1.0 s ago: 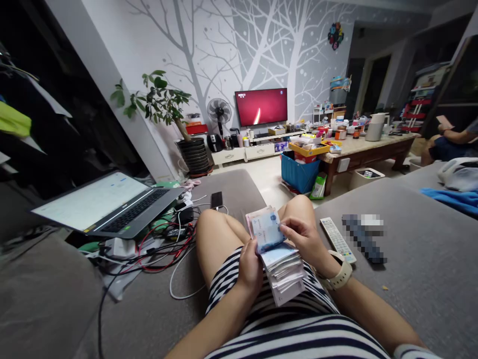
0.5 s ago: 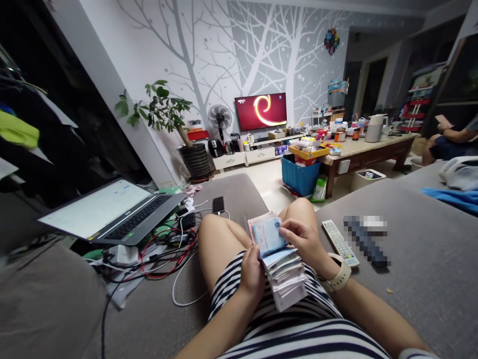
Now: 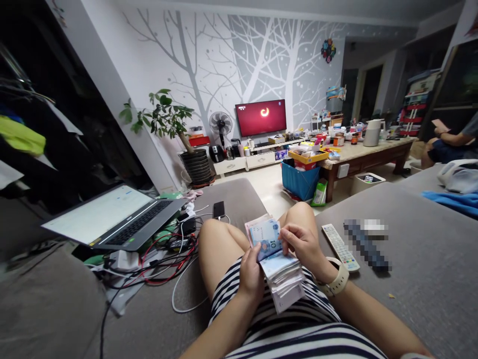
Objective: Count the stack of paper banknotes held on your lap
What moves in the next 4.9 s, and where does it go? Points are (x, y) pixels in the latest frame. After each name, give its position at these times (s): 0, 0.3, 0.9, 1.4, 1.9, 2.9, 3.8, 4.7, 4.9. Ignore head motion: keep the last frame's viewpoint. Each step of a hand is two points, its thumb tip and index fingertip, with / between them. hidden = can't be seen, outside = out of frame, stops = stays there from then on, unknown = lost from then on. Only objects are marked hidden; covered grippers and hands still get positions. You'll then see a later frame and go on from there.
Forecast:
right hand: (281, 229)/(281, 242) (278, 231)/(286, 235) (280, 230)/(286, 242) (281, 230)/(281, 237) (280, 229)/(281, 238) (282, 228)/(287, 240) (282, 227)/(288, 235) (283, 228)/(289, 240) (284, 228)/(288, 241)

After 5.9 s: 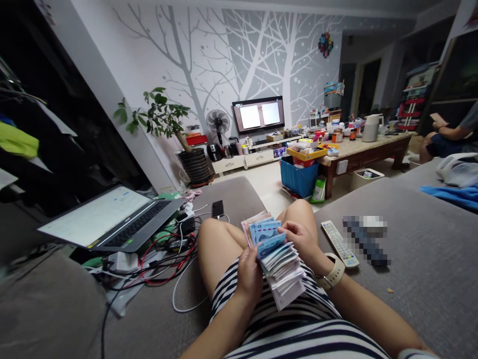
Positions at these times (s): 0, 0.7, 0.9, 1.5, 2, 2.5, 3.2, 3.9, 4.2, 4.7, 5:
left hand: (264, 244)/(268, 237) (257, 240)/(263, 239) (256, 240)/(263, 239) (259, 241)/(264, 238) (263, 243)/(266, 235) (256, 242)/(261, 242) (261, 241)/(265, 234) (255, 240)/(261, 237) (256, 239)/(261, 236) (255, 238)/(261, 237) (261, 240)/(264, 231)

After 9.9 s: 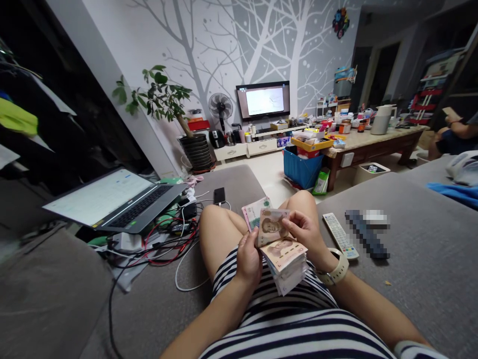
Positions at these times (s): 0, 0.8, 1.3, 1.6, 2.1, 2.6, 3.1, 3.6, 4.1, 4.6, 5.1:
left hand: (260, 226)/(264, 222) (269, 230)/(267, 217) (258, 225)/(263, 222) (259, 226)/(264, 223) (264, 227)/(267, 225) (262, 226)/(267, 222) (256, 226)/(263, 226) (262, 227)/(267, 222) (266, 227)/(269, 220) (256, 226)/(263, 223) unknown

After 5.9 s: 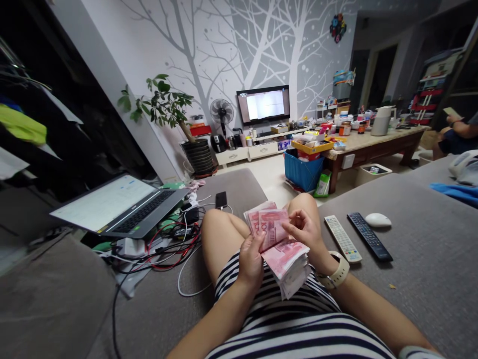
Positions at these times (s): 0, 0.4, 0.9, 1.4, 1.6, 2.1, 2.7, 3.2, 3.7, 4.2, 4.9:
left hand: (265, 231)/(269, 222) (258, 230)/(265, 228) (258, 230)/(265, 228) (261, 230)/(267, 228) (263, 230)/(268, 223) (267, 231)/(269, 221) (256, 229)/(263, 226) stops

